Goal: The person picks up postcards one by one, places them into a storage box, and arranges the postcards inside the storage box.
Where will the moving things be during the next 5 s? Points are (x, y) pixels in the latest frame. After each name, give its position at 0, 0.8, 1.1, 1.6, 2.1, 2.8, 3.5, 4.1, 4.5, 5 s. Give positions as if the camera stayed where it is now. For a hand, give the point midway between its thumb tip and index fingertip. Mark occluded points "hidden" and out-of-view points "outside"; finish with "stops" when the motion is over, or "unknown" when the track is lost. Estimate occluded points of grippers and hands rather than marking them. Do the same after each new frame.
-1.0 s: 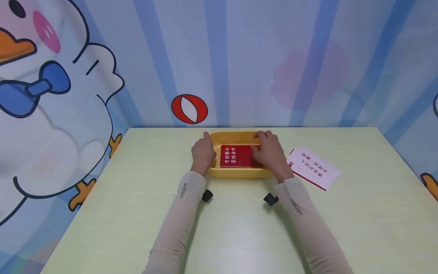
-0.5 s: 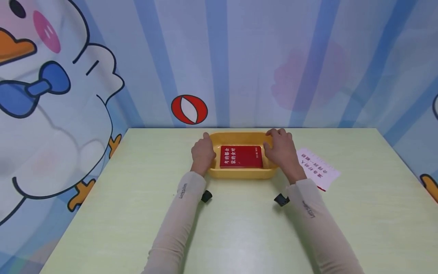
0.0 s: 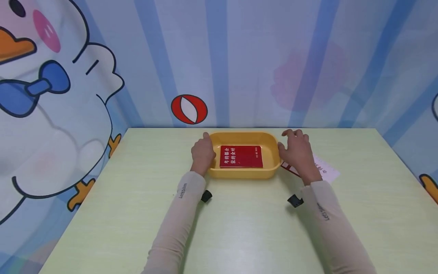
pale pink postcard with large red characters: (324, 170) (324, 170) (324, 170) (324, 170) (324, 170) (315, 166) (315, 166) (316, 166) (319, 164) (320, 164)
right hand: (276, 139) (296, 147) (301, 152) (304, 156) (306, 160) (307, 162) stops

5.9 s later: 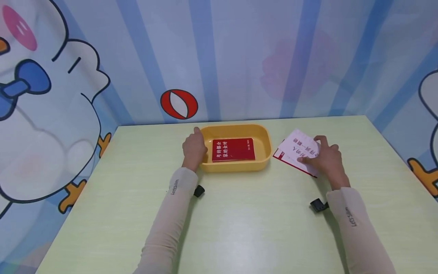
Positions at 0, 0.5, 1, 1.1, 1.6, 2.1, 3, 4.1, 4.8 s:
pale pink postcard with large red characters: (300, 151) (302, 148) (299, 142) (300, 141) (294, 133) (284, 135) (273, 138) (259, 135) (247, 136)
right hand: (301, 148) (310, 146) (309, 141) (309, 141) (302, 134) (294, 134) (286, 135) (274, 131) (263, 130)

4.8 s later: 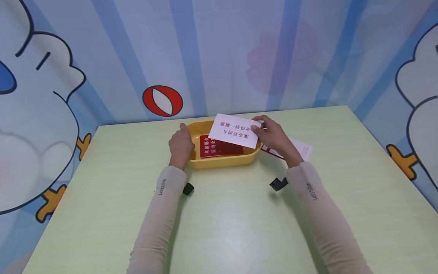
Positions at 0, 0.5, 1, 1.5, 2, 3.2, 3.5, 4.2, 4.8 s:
pale pink postcard with large red characters: (235, 131) (226, 133) (223, 138) (222, 141) (221, 142) stops
right hand: (250, 124) (242, 124) (236, 127) (233, 129) (233, 128) (232, 137) (231, 139) stops

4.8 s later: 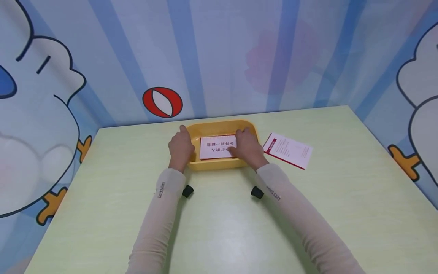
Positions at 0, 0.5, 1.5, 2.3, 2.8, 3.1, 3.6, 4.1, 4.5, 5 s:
right hand: (231, 143) (228, 145) (229, 143) (230, 136) (233, 133) (236, 130) (240, 130) (252, 128) (261, 131) (271, 137)

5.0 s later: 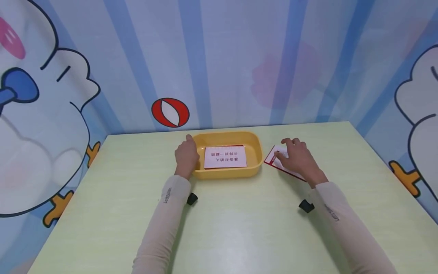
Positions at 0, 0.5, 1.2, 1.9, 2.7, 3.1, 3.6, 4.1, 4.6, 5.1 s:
white postcard with red stripe and small print: (279, 158) (279, 158) (284, 160) (285, 160) (285, 156) (285, 155) (287, 153) (289, 152) (289, 149) (283, 147)
right hand: (274, 148) (281, 153) (283, 158) (284, 157) (283, 155) (283, 154) (285, 153) (290, 146) (295, 147) (289, 144)

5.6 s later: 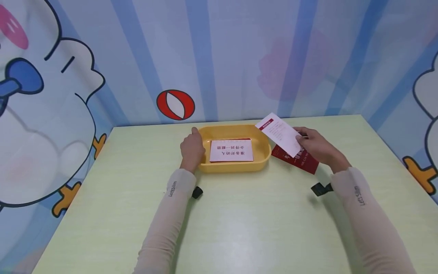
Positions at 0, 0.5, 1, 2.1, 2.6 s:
white postcard with red stripe and small print: (281, 135) (266, 131) (253, 132) (238, 137) (233, 142)
right hand: (287, 132) (275, 129) (263, 129) (247, 129) (241, 132)

